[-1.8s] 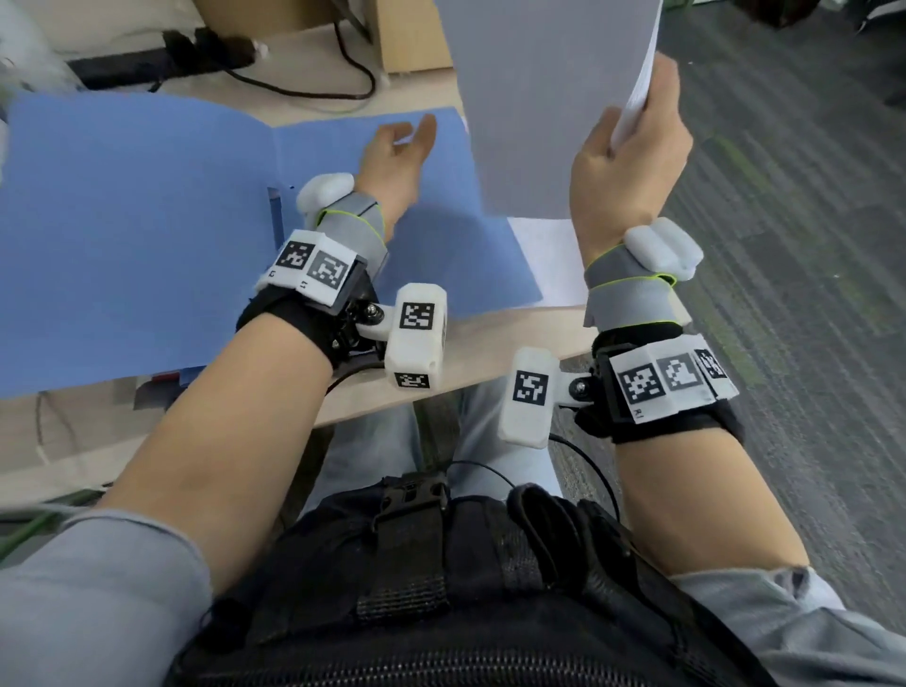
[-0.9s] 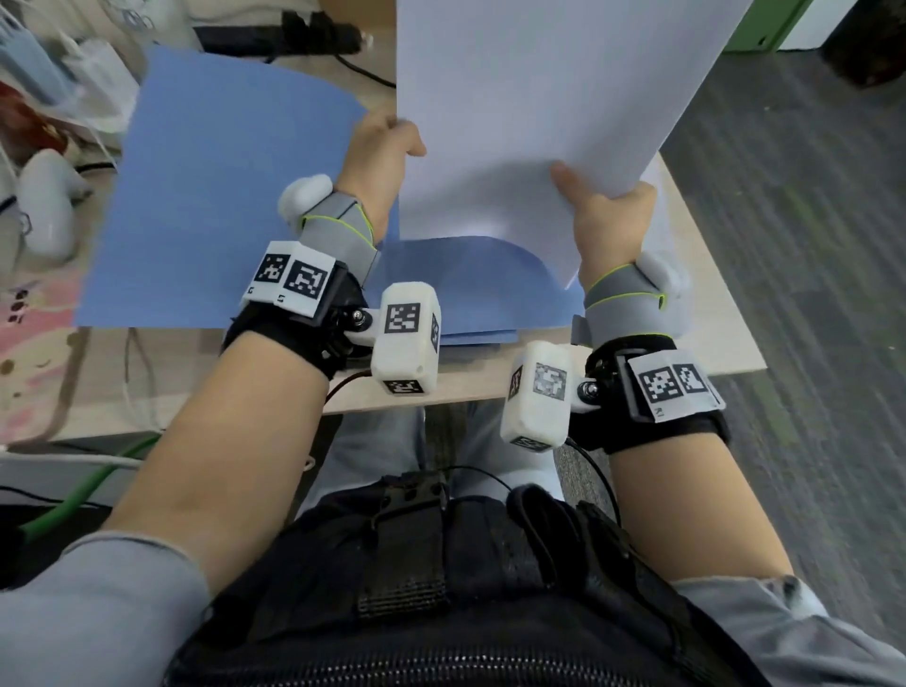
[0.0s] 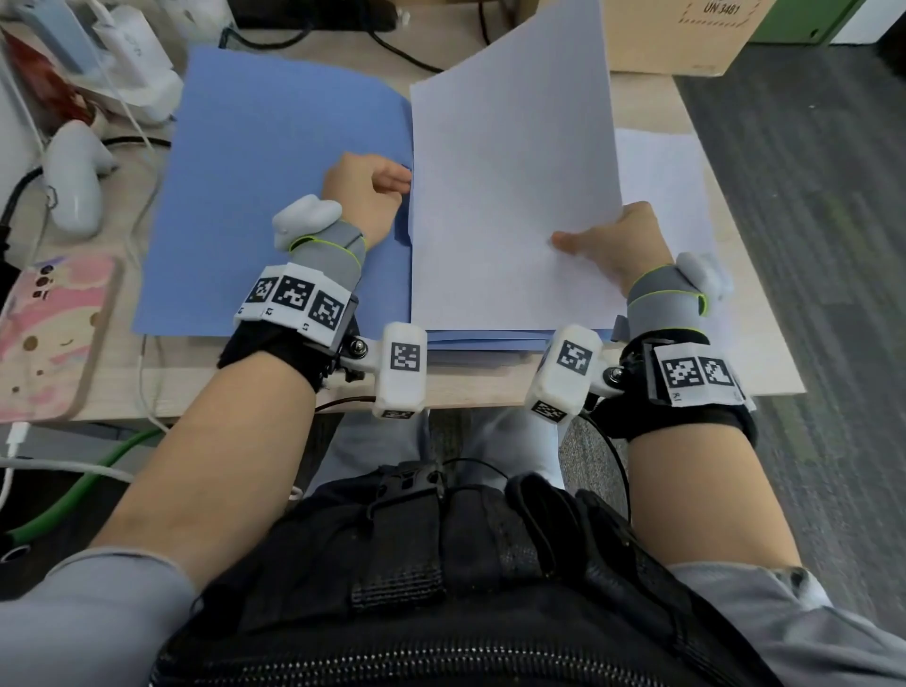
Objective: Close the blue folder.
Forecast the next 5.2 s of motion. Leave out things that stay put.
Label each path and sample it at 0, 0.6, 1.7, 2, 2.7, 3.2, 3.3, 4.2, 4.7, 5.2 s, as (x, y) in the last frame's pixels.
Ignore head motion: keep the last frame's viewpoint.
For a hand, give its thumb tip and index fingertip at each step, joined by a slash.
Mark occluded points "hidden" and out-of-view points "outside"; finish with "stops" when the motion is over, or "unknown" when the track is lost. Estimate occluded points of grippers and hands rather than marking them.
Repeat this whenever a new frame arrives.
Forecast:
blue folder: (368, 212) (368, 212) (368, 212) (368, 212) (333, 199) (452, 166) (479, 161) (505, 218) (498, 185) (468, 197)
white paper sheets: (512, 184) (510, 191) (523, 212) (523, 212) (523, 212) (523, 212) (523, 212) hidden hidden hidden
left hand: (382, 198)/(403, 179) (381, 221)/(414, 203) (347, 207)/(373, 191) (197, 200)/(156, 171) (157, 66)/(112, 89) (447, 34)/(451, 92) (491, 78)/(478, 116) (461, 212)/(429, 163) (401, 208)/(371, 129) (355, 195)/(343, 136)
right hand: (549, 232)/(594, 222) (548, 238)/(586, 228) (422, 257)/(423, 228) (414, 245)/(420, 227) (394, 248)/(413, 208) (443, 214)/(438, 202) (473, 201)/(462, 197) (601, 266)/(629, 245) (575, 221)/(599, 235) (534, 192)/(551, 174)

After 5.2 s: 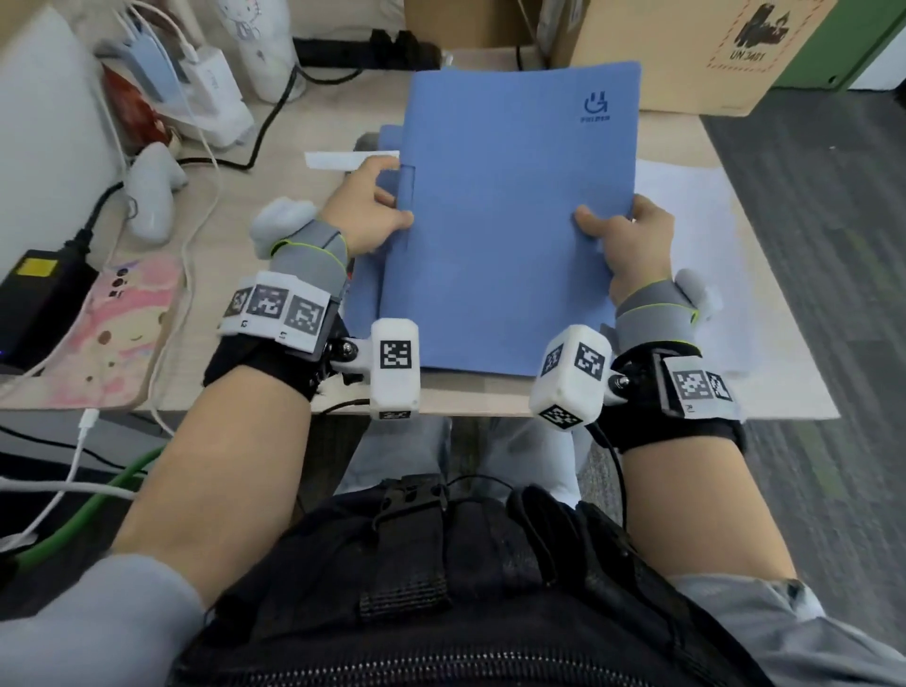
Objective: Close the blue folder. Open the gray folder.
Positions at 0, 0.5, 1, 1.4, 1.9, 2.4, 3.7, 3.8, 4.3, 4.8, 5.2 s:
blue folder: (507, 220) (513, 208) (507, 200) (505, 198) (476, 211) (459, 240) (467, 239) (465, 214) (460, 213) (431, 255) (457, 350)
white label strip: (347, 160) (366, 158) (362, 186) (373, 198) (351, 200) (317, 191) (317, 191) (317, 191) (317, 191) (317, 191) hidden
gray folder with metal clips: (361, 233) (361, 233) (361, 233) (361, 233) (361, 233) (330, 191) (308, 176) (283, 134) (200, 65) (142, 59) (275, 100)
left hand: (406, 213)/(397, 161) (360, 143)/(373, 144) (376, 166)/(379, 160) (385, 180)/(410, 160) (361, 195)/(386, 184) (341, 224)/(349, 207) (358, 217)/(359, 209) (350, 189)/(346, 171) (227, 20)/outside outside (287, 44)/(254, 11)
right hand: (573, 216)/(589, 200) (581, 202)/(593, 184) (574, 203)/(586, 189) (569, 207)/(584, 192) (540, 197)/(553, 194) (546, 236)/(552, 236) (540, 239)/(546, 240) (535, 228)/(544, 227) (546, 218)/(555, 207) (517, 237)/(523, 220) (528, 136)/(525, 179)

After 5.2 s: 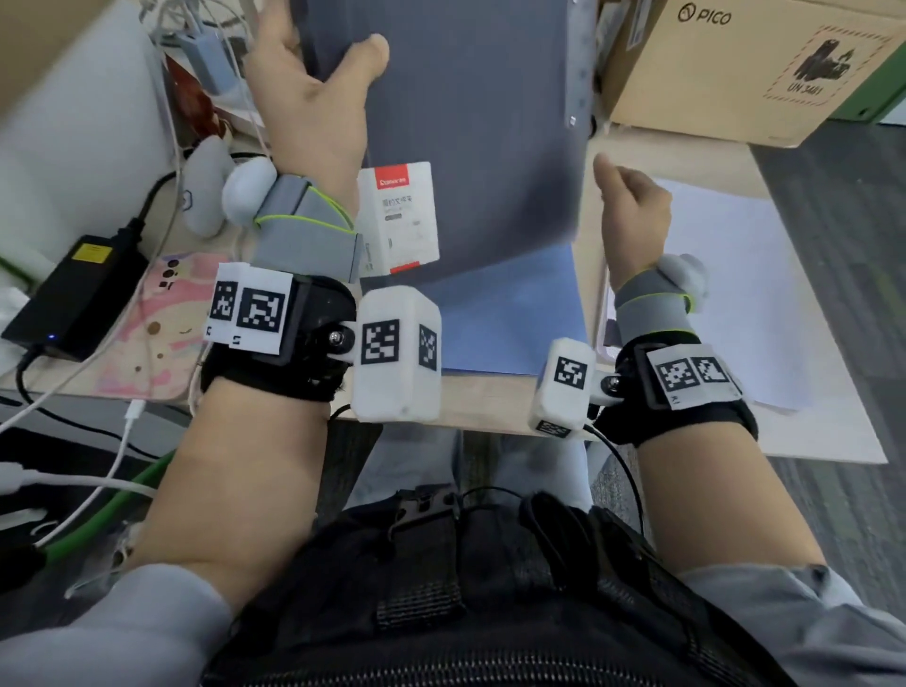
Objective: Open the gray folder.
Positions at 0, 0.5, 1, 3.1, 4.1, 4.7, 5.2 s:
gray folder with metal clips: (460, 135) (493, 227) (484, 254) (568, 227) (472, 260) (484, 256) (485, 254)
left hand: (383, 55)/(355, 20) (425, 193)/(418, 190) (410, 235)/(374, 232) (475, 172)/(499, 223) (252, 241)/(283, 228) (267, 253)/(286, 228) (269, 215)/(277, 231)
right hand: (596, 158)/(584, 199) (578, 238)/(618, 269) (559, 266)/(583, 288) (571, 145)/(564, 167) (372, 243)/(416, 209) (427, 234)/(465, 202) (428, 241)/(470, 208)

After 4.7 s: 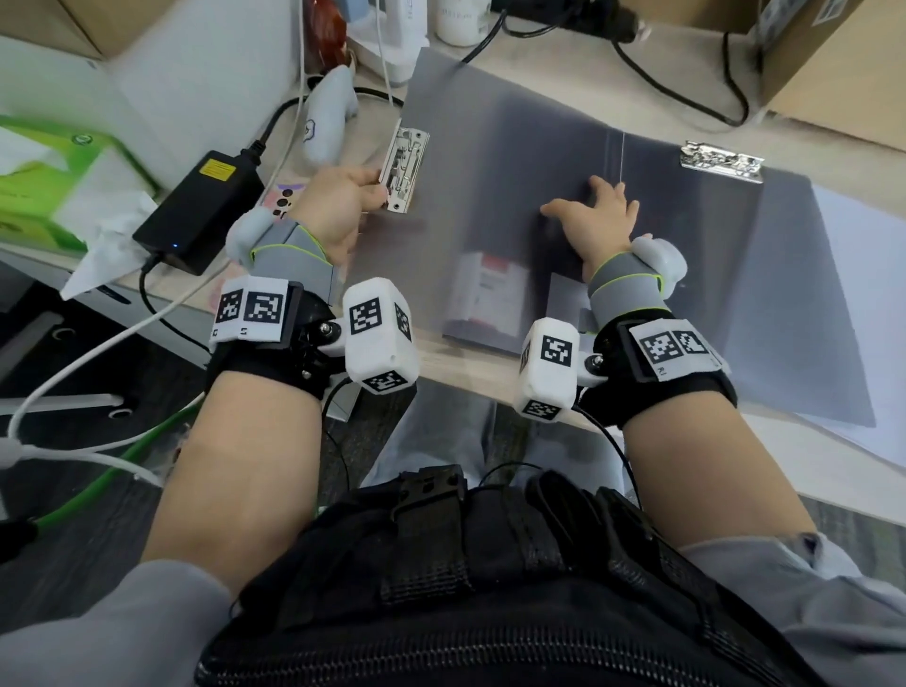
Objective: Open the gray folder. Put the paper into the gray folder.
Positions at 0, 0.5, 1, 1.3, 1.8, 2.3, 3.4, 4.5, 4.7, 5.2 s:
left hand: (380, 198)/(402, 175) (395, 159)/(400, 177) (418, 83)/(423, 111) (429, 110)/(415, 108) (601, 120)/(604, 120) (716, 139)/(708, 152) (748, 118)/(744, 115) (733, 194)/(745, 175) (717, 247)/(728, 223) (723, 303)/(740, 274)
right hand: (545, 205)/(588, 178) (542, 213)/(592, 184) (542, 214)/(592, 185) (541, 214)/(589, 186) (646, 184)/(657, 174) (716, 209)/(804, 192) (709, 212)/(804, 193) (760, 246)/(821, 235) (790, 279)/(845, 267) (818, 347)/(854, 328)

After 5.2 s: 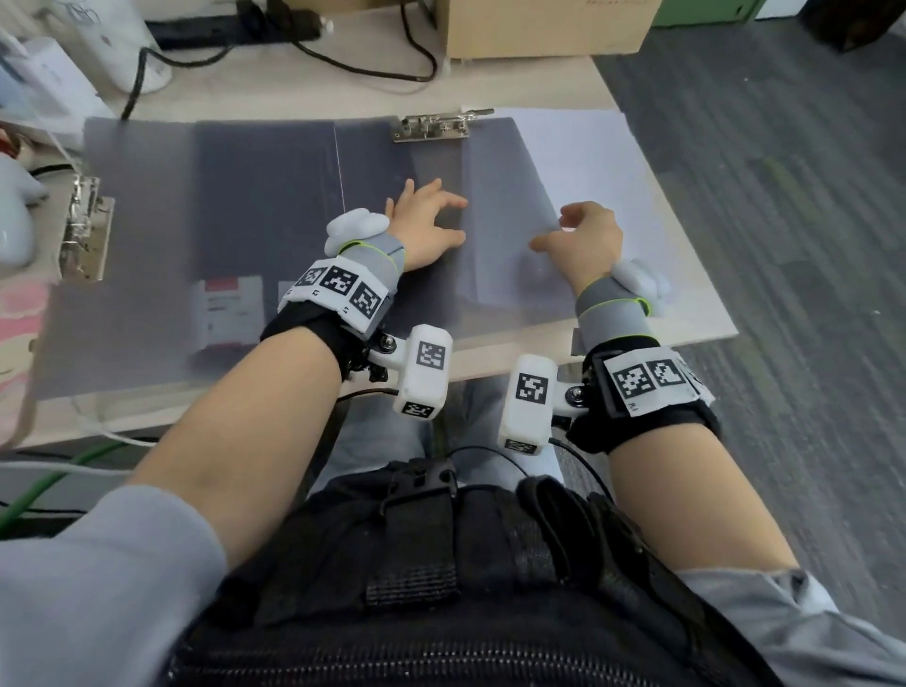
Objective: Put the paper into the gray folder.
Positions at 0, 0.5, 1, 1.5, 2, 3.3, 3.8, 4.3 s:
white paper sheets: (587, 184) (587, 184) (590, 182) (594, 183) (592, 198) (590, 198) (601, 200) (603, 162)
left hand: (457, 234)/(464, 204) (550, 236)/(562, 227) (570, 232)/(576, 227) (602, 195)/(597, 208) (579, 217)/(598, 193) (598, 218)/(600, 215) (595, 201)/(589, 194) (527, 197)/(547, 177)
right hand: (536, 239)/(562, 211) (617, 252)/(660, 239) (632, 229)/(632, 230) (593, 205)/(598, 190) (608, 215)/(623, 202) (620, 218)/(643, 194) (606, 218)/(632, 238) (673, 214)/(685, 209)

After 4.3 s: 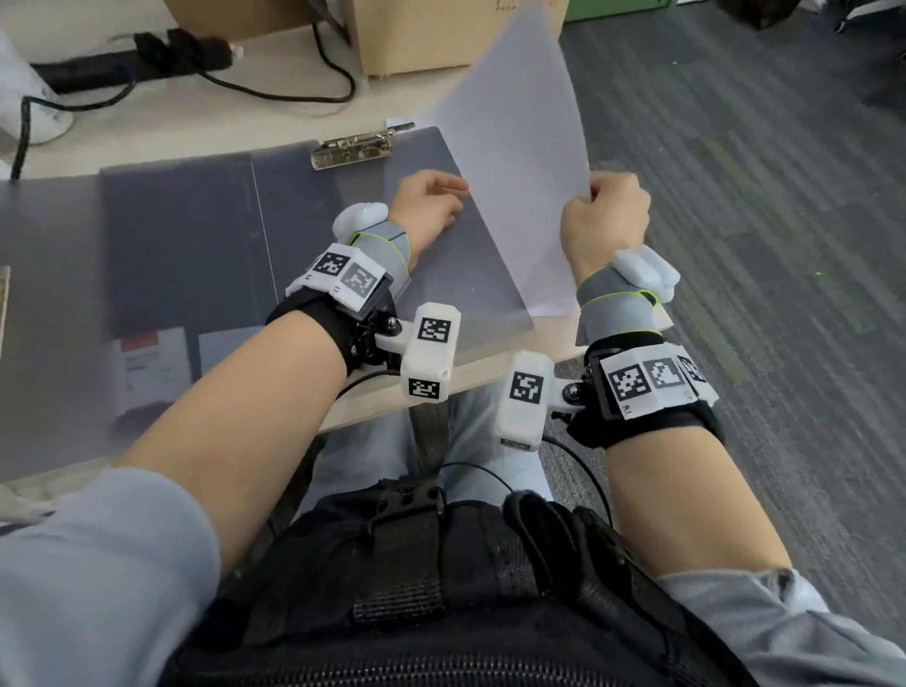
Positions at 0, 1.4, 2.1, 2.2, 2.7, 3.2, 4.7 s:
white paper sheets: (521, 170) (384, 87) (376, 92) (383, 91) (386, 140) (398, 257) (392, 266)
left hand: (453, 211)/(468, 191) (250, 102)/(241, 68) (250, 77)/(237, 67) (263, 80)/(247, 78) (238, 139)/(246, 107) (280, 242)/(298, 234) (299, 214)/(300, 193)
right hand: (591, 217)/(599, 213) (412, 135)/(433, 129) (399, 134)/(415, 127) (401, 133)/(419, 124) (419, 148)/(444, 162) (480, 219)/(477, 199) (424, 202)/(424, 190)

